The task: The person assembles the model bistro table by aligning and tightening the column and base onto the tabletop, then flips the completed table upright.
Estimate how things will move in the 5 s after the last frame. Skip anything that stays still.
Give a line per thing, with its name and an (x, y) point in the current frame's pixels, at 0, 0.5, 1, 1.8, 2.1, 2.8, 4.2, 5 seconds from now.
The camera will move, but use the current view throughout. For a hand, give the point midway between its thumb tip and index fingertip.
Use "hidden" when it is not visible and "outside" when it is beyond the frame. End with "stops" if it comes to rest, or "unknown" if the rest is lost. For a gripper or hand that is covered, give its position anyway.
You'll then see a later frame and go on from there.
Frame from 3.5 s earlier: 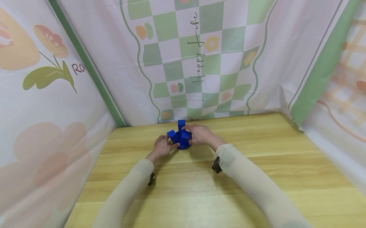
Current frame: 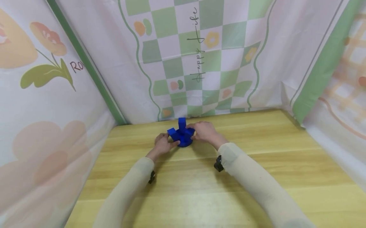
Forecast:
blue round model table: (183, 139) (183, 139) (183, 139) (185, 139) (185, 136) (186, 129) (187, 125) (188, 124)
blue table leg piece: (190, 132) (189, 132) (190, 132) (193, 132) (195, 128) (196, 120) (195, 114) hidden
left hand: (182, 136) (181, 136) (183, 139) (185, 140) (183, 137) (185, 132) (185, 126) (186, 125)
right hand: (196, 133) (197, 133) (199, 138) (201, 141) (203, 138) (203, 132) (205, 123) (206, 125)

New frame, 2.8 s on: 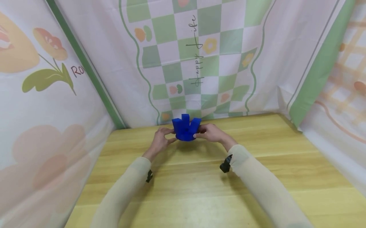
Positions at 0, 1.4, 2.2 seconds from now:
right hand: (202, 135) (204, 126) (205, 128)

